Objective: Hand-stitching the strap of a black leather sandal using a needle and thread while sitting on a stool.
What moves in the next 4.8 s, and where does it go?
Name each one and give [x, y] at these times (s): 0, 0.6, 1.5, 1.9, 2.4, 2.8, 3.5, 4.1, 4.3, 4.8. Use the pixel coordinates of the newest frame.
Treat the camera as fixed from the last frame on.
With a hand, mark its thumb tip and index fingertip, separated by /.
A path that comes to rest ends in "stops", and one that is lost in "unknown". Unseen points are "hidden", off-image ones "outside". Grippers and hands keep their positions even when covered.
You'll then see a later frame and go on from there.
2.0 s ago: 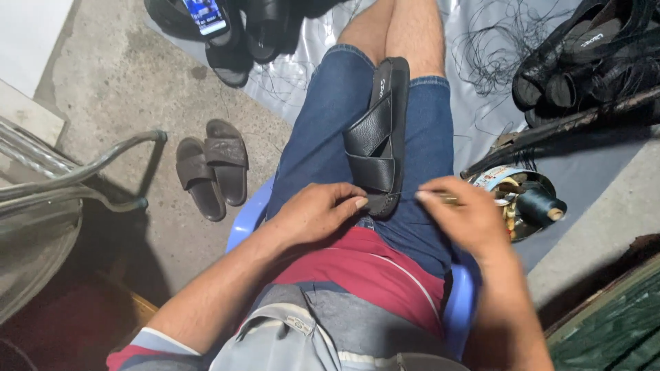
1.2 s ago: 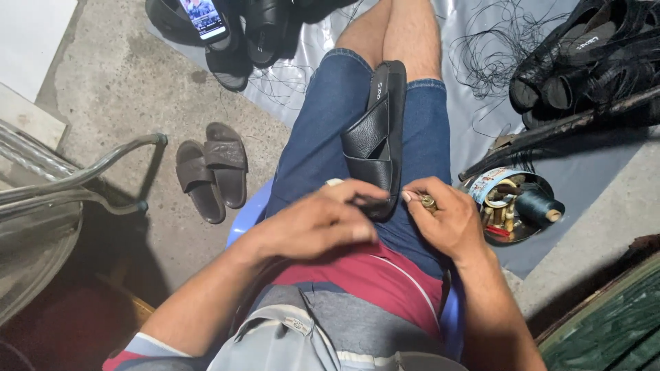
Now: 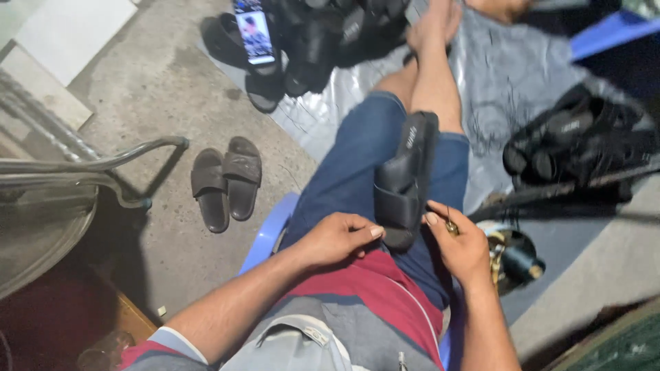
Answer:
black leather cross-strap sandal: [405, 182] [394, 210] [401, 205] [395, 201] [401, 193] [403, 190] [409, 189] [404, 188] [404, 188] [404, 181]
brass-handled stitching awl: [452, 226] [431, 211] [448, 204] [437, 202] [453, 213] [454, 209] [457, 206] [455, 239] [453, 250] [450, 254]
left hand: [376, 232]/[380, 233] [213, 253]/[222, 233] outside [206, 237]/[204, 203] [221, 220]/[218, 204] outside [322, 252]/[304, 267] [282, 202]/[285, 182] [352, 233]/[359, 211] [390, 247]/[391, 233]
right hand: [428, 218]/[429, 204] [407, 207]/[420, 173] [421, 198]/[433, 164] [409, 195]/[420, 167] [429, 201]/[436, 179] [436, 195]/[436, 181] [437, 192]/[438, 179] [426, 237]/[423, 217] [426, 249]/[419, 238] [424, 251]/[420, 243]

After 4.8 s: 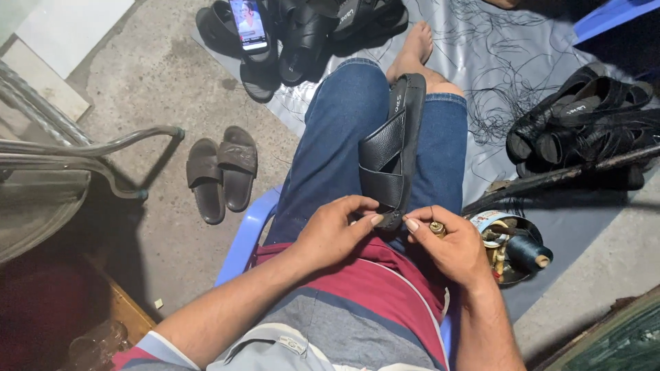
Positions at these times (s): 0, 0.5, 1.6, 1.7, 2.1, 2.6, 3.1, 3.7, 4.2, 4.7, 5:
brass-handled stitching awl: [436, 227] [444, 219] [504, 200] [492, 201] [449, 205] [406, 209] [406, 209] [405, 212] [405, 210] [404, 213] [405, 217]
black stitching thread: [398, 215] [400, 210] [284, 158] [296, 164] [342, 186] [396, 211] [397, 213] [398, 216] [398, 215] [399, 218] [401, 221]
left hand: [375, 218]/[377, 206] [379, 198]/[383, 206] [266, 153]/[275, 148] [191, 139]/[187, 141] [378, 218]/[378, 206] [389, 217]/[392, 212] [389, 218]/[393, 213] [390, 219]/[395, 214] [391, 218]/[394, 214] [393, 222]/[397, 217] [395, 225]/[399, 220]
right hand: [410, 224]/[406, 217] [417, 216]/[415, 210] [482, 195]/[479, 169] [492, 202]/[485, 172] [430, 229]/[413, 208] [428, 224]/[411, 209] [429, 224]/[408, 209] [429, 225]/[409, 214] [431, 226]/[410, 212] [426, 228]/[407, 217] [426, 232]/[412, 222]

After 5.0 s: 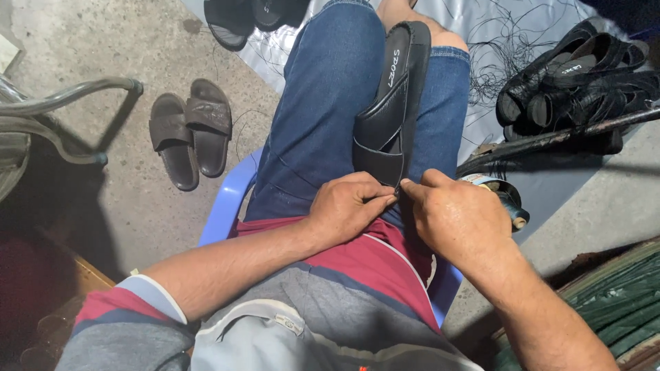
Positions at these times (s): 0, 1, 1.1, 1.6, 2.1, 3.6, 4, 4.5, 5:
black leather cross-strap sandal: [390, 111] [387, 111] [387, 112] [388, 112] [421, 101] [392, 109] [393, 103] [392, 105] [389, 109]
brass-handled stitching awl: [401, 189] [399, 185] [399, 186] [401, 183] hidden hidden [410, 176] [407, 176] [423, 179]
black stitching thread: [396, 194] [393, 192] [393, 193] [395, 189] hidden hidden [402, 180] [396, 181] [416, 181]
left hand: [390, 198]/[394, 192] [386, 198]/[392, 188] [386, 198]/[392, 188] [388, 194]/[392, 184] [426, 184]/[448, 161] [378, 197]/[377, 195] [390, 186]/[400, 176] [387, 185]/[371, 173] [393, 174]/[386, 170]
right hand: [423, 205]/[407, 194] [416, 199]/[404, 186] [415, 200]/[405, 186] [411, 193]/[403, 181] [473, 159]/[474, 143] [418, 191]/[407, 182] [417, 184]/[408, 178] [417, 180]/[411, 175] [463, 210]/[433, 176]

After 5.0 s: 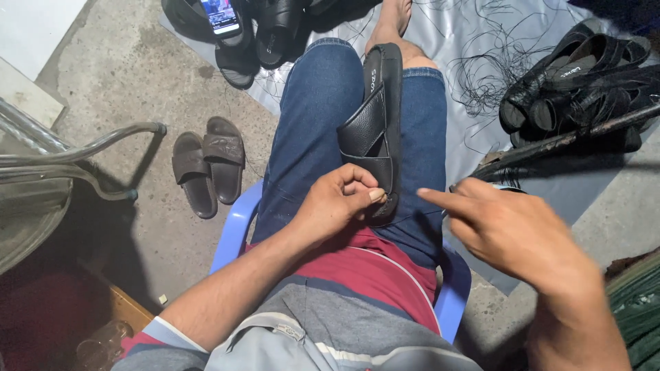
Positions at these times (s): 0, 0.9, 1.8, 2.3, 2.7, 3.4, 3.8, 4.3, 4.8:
brass-handled stitching awl: [409, 196] [437, 200] [440, 200] hidden hidden [419, 195] [424, 192] [420, 193] [441, 138]
black stitching thread: [402, 198] [398, 195] [391, 199] [369, 210] [415, 203] [388, 198] [385, 197] [377, 193] hidden
left hand: [380, 193]/[373, 190] [388, 199]/[380, 186] [363, 202]/[361, 187] [365, 218]/[366, 188] [354, 200]/[363, 201] [351, 265]/[363, 273] [370, 212]/[361, 199] [357, 199]/[363, 194] [308, 189]/[306, 176]
right hand: [448, 223]/[419, 192] [409, 201]/[405, 190] [413, 195]/[409, 206] [381, 211]/[371, 202] [653, 171]/[654, 156] [395, 189]/[395, 186] [397, 186]/[394, 183] [393, 189]/[391, 185] [415, 129]/[418, 110]

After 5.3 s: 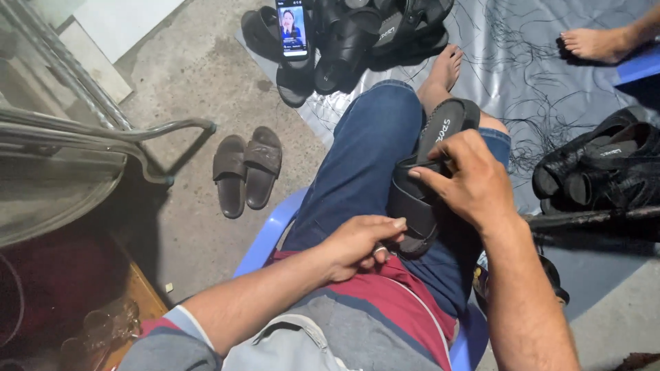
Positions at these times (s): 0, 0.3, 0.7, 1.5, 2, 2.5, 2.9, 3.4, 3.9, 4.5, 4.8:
black leather cross-strap sandal: [429, 180] [429, 178] [424, 178] [423, 174] [424, 172] [427, 170] [428, 168] [426, 167] [425, 175] [431, 175] [429, 171]
brass-handled stitching awl: [445, 163] [437, 160] [436, 152] [436, 234] [434, 232] [433, 233] [432, 231] [434, 232] [437, 233] [445, 229] [443, 227]
left hand: [402, 226]/[405, 232] [399, 216]/[404, 226] [398, 216]/[401, 225] [412, 223]/[408, 232] [412, 223]/[407, 233] [417, 228]/[414, 232] [419, 228]/[416, 230] [417, 225]/[413, 226] [394, 252]/[401, 244] [394, 264]/[402, 259] [412, 237]/[420, 231]
right hand: [416, 173]/[433, 159] [413, 166]/[431, 152] [408, 164]/[425, 135] [458, 248]/[441, 234] [459, 249]/[435, 231] [453, 253]/[433, 236] [450, 250]/[435, 234] [431, 237]/[437, 234] [444, 239]/[440, 231] [450, 232]/[445, 226] [448, 230]/[443, 224]

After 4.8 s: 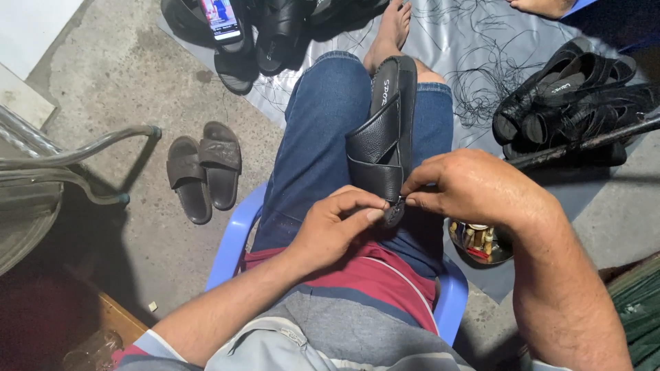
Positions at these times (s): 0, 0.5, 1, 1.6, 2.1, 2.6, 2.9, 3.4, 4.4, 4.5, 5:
brass-handled stitching awl: [404, 196] [402, 198] [449, 211] [436, 219] [424, 216] [430, 217] [433, 218] [431, 207] [447, 240] [450, 219] [400, 208]
black stitching thread: [393, 204] [392, 208] [412, 202] [402, 216] [391, 221] [420, 206] [388, 211] [390, 206] hidden hidden [387, 208]
left hand: [375, 212]/[382, 204] [382, 212]/[366, 208] [373, 213]/[382, 187] [393, 212]/[398, 205] [379, 227]/[383, 222] [367, 229]/[375, 204] [356, 216]/[360, 203] [367, 241]/[371, 215] [271, 191]/[255, 211] [285, 193]/[280, 180] [376, 208]/[371, 212]
right hand: [409, 199]/[405, 193] [408, 205]/[404, 196] [474, 214]/[434, 189] [406, 223]/[407, 224] [401, 226]/[398, 222] [614, 178]/[630, 167] [417, 216]/[413, 196] [410, 203]/[406, 194] [420, 250]/[414, 229] [434, 232]/[425, 200] [424, 223]/[401, 205]

